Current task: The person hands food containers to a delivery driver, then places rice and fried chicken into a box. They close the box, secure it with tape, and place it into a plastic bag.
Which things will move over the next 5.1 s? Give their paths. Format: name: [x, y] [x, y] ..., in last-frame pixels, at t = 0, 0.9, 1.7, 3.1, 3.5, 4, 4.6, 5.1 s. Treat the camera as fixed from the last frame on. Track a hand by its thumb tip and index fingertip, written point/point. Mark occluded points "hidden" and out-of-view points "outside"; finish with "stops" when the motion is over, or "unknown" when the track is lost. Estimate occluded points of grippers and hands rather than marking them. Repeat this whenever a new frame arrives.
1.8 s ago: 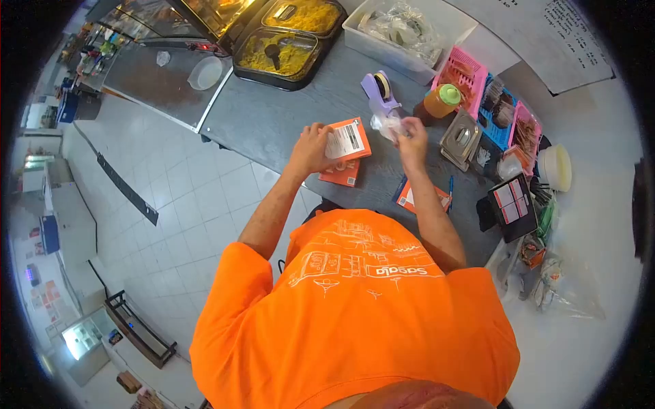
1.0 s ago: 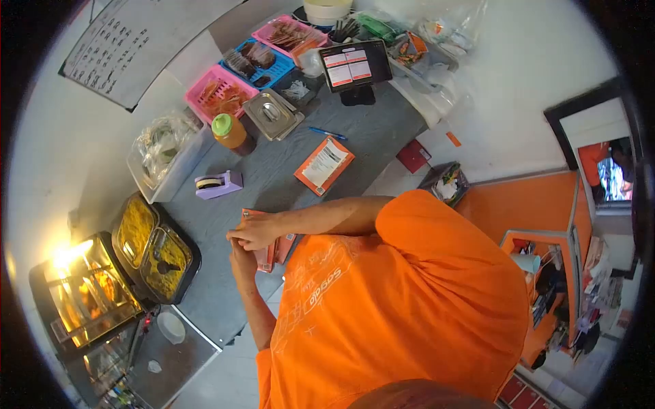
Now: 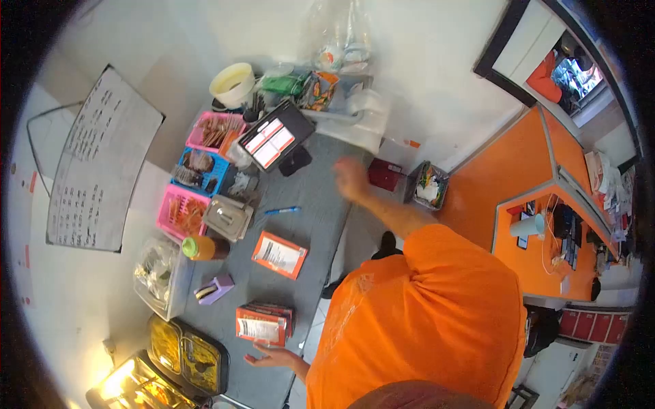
clear plastic bag: hidden [385, 107] [475, 245] [549, 271] [550, 272] [546, 281] [560, 276] [560, 275]
left hand: [256, 346]/[246, 355] [351, 265]/[339, 268] [453, 231]/[447, 224] [545, 267]/[542, 268] [541, 268]/[537, 269] [539, 270]/[537, 271] [554, 279]/[554, 279] [553, 280]/[552, 281]
right hand: [340, 176]/[337, 168] [384, 89]/[385, 89] [502, 233]/[495, 233] [602, 188]/[607, 174] [605, 190]/[609, 178] [616, 185]/[619, 176] [609, 197]/[609, 191] [610, 200]/[609, 191]

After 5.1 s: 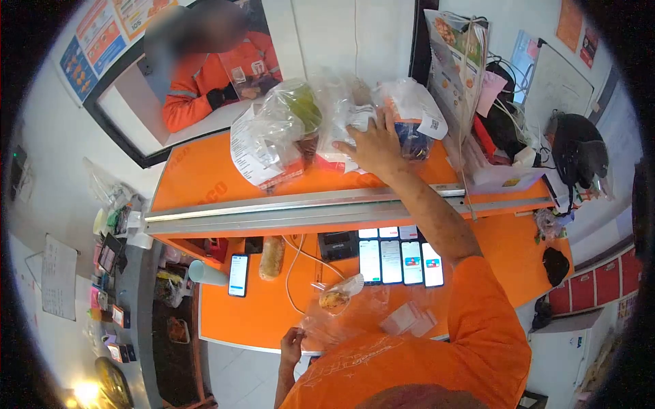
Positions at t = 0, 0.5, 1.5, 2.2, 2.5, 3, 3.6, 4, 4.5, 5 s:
clear plastic bag: [346, 319] [333, 332] [229, 339] [212, 336] [210, 338] [172, 357] [142, 379] [145, 351] [173, 356] [166, 359]
bagged food order with green cup: [273, 138] [273, 138] [273, 138] [273, 135] [336, 115] [323, 135] stops
bagged red and white food box: [343, 131] [341, 139] [144, 185] [130, 190] [130, 190] hidden hidden hidden hidden hidden
left hand: [301, 333]/[303, 334] [292, 347]/[294, 346] [203, 335]/[207, 338] [190, 336]/[193, 334] [185, 340]/[189, 338] [167, 357]/[166, 352] [145, 393]/[151, 402] [142, 358]/[144, 363] [150, 354]/[152, 362] [159, 348]/[157, 343]
right hand: [338, 145]/[351, 126] [336, 135]/[352, 118] [168, 130]/[175, 126] [229, 145]/[254, 123] [281, 122]/[308, 110] [171, 350]/[176, 350] [135, 359]/[139, 358] [143, 330]/[144, 334] [198, 336]/[198, 339] [335, 312]/[340, 302]

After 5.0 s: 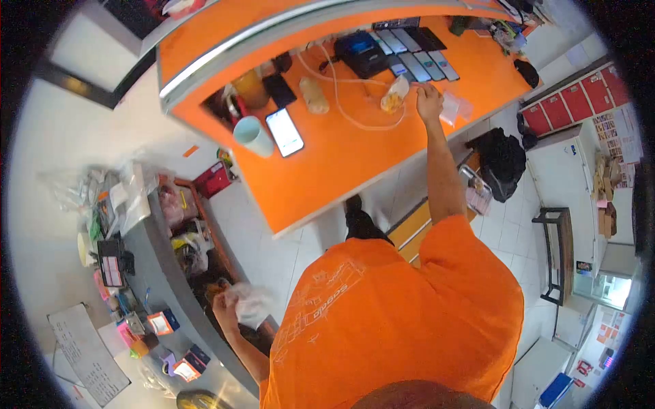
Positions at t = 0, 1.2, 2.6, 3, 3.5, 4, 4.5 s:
orange food box with receipt: [161, 323] [161, 323] [161, 323] [161, 323] [161, 323] [155, 326] [109, 269]
clear plastic bag: [251, 304] [292, 212] [116, 278] [184, 271] [173, 298] [162, 364] [137, 300]
left hand: [235, 296]/[228, 293] [267, 207]/[272, 216] [129, 317]/[130, 320] [197, 316]/[199, 313] [168, 331]/[167, 328] [162, 375]/[164, 369] [133, 307]/[132, 298]
right hand: [416, 90]/[412, 84] [332, 171]/[316, 146] [135, 242]/[131, 239] [178, 234]/[178, 241] [169, 265]/[176, 261] [160, 337]/[144, 319] [118, 271]/[101, 272]

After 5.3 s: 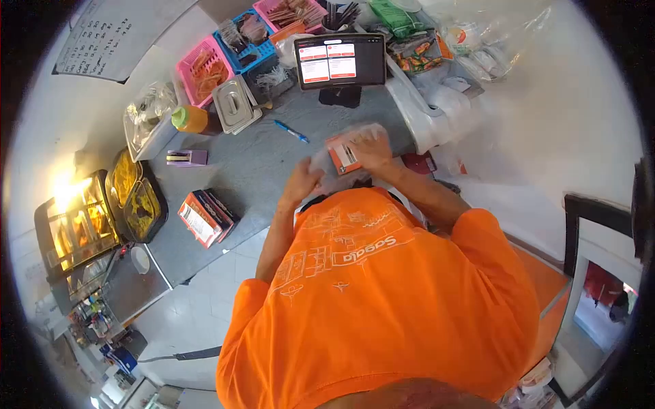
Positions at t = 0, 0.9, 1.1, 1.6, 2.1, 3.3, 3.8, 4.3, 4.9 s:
orange food box with receipt: [351, 152] [362, 149] [373, 151] [371, 153] [366, 151] [349, 144] [261, 183] [235, 192] [258, 186]
clear plastic bag: [343, 158] [364, 146] [373, 145] [360, 144] [363, 142] [318, 167] [206, 202] [223, 195] [248, 194]
left hand: [322, 171]/[315, 167] [360, 163]/[362, 131] [356, 162]/[355, 135] [304, 150]/[307, 139] [322, 168]/[324, 158] [330, 144]/[332, 128] [206, 188]/[206, 182] [227, 198]/[224, 190] [260, 201]/[256, 199]
right hand: [356, 154]/[341, 138] [395, 136]/[403, 134] [409, 114]/[418, 112] [395, 108]/[403, 103] [396, 99]/[399, 91] [342, 183]/[327, 162] [254, 187]/[246, 162] [260, 74]/[262, 74] [237, 72]/[237, 71]

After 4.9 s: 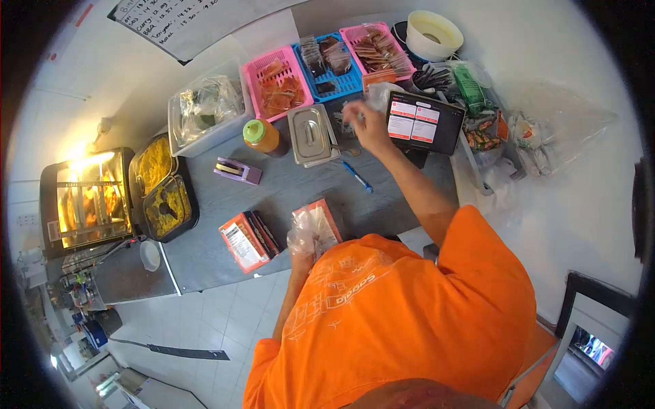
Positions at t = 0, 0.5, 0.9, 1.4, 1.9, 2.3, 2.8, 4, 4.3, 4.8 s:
orange food box with receipt: [318, 225] [325, 213] stops
clear plastic bag: [308, 231] [319, 233] [298, 224] [297, 227] [297, 227] [296, 227] [294, 229] [298, 235] stops
small white bag tie: [346, 110] [326, 184] [315, 227] [310, 235] [312, 237] [312, 235] hidden [317, 243] stops
right hand: [347, 113]/[344, 111] [322, 230]/[324, 230] [316, 229]/[316, 228] [312, 236]/[314, 235] [315, 238]/[316, 235] [314, 235]/[318, 232] [313, 240]/[319, 237] [324, 244]/[326, 241] stops

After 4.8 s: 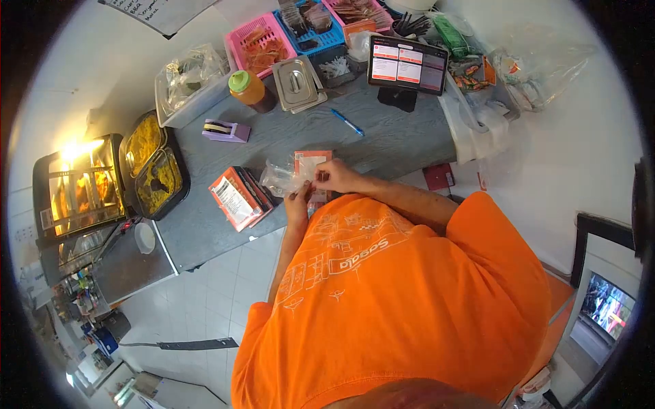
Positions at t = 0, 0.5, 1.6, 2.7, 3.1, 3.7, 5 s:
clear plastic bag: [291, 179] [301, 174] [333, 145] [332, 138] stops
clear plastic bag: hidden hidden hidden [420, 110] [348, 175] [360, 206] [408, 219]
left hand: [306, 183]/[310, 182] [311, 182]/[310, 177] [345, 155]/[340, 151] [426, 122]/[427, 108] [318, 173]/[331, 162] [347, 229]/[343, 194] [377, 220]/[373, 224]
right hand: [316, 185]/[316, 179] [323, 185]/[326, 178] [499, 148]/[501, 144] [472, 186]/[478, 175] [374, 171]/[378, 175] [372, 200]/[395, 195] [449, 212]/[454, 218]

